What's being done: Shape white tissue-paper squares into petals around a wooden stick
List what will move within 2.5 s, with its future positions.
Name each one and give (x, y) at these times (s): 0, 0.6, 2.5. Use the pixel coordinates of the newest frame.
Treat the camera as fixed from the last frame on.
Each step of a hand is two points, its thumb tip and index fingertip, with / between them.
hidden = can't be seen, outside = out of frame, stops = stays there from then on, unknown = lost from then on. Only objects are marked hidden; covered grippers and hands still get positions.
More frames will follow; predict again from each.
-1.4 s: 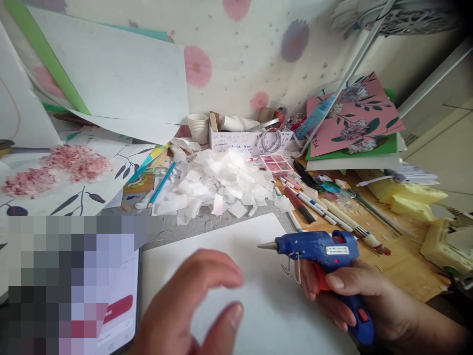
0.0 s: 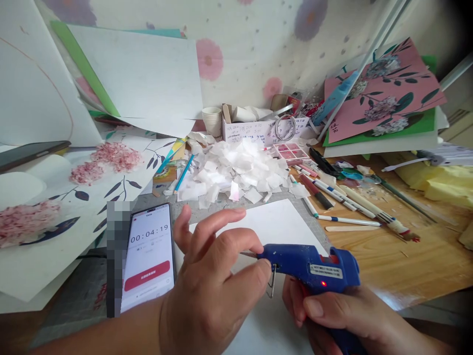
blue hot glue gun: (314, 269) (317, 274) (309, 260)
left hand: (253, 257)/(271, 278) (248, 257)/(265, 282) (277, 300)/(288, 284)
right hand: (300, 303)/(301, 323) (297, 312)/(305, 326) (303, 270)/(309, 276)

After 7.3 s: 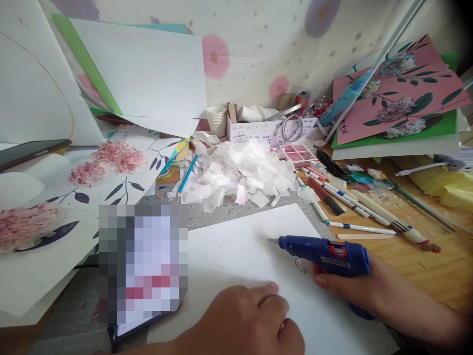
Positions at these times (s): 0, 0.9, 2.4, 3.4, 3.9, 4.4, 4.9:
right hand: (312, 273)/(314, 275) (323, 279)/(326, 279) (335, 285)/(328, 289) (313, 280)/(325, 282) (313, 280)/(330, 285) (314, 282)/(317, 282) (316, 280)/(320, 281)

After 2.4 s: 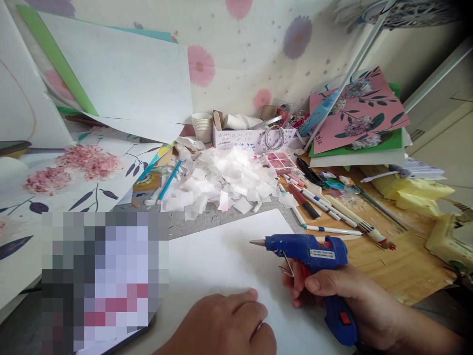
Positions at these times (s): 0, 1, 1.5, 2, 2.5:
right hand: (308, 287)/(302, 292) (291, 284)/(302, 286) (291, 285)/(305, 288) (292, 286)/(295, 286) (294, 284)/(297, 284)

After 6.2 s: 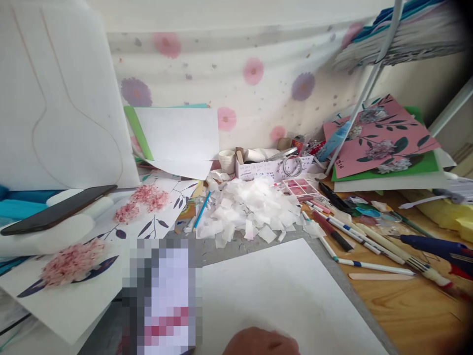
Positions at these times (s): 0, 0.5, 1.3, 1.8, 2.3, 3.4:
white tissue-paper square: hidden hidden (309, 299) (304, 342) outside (297, 340)

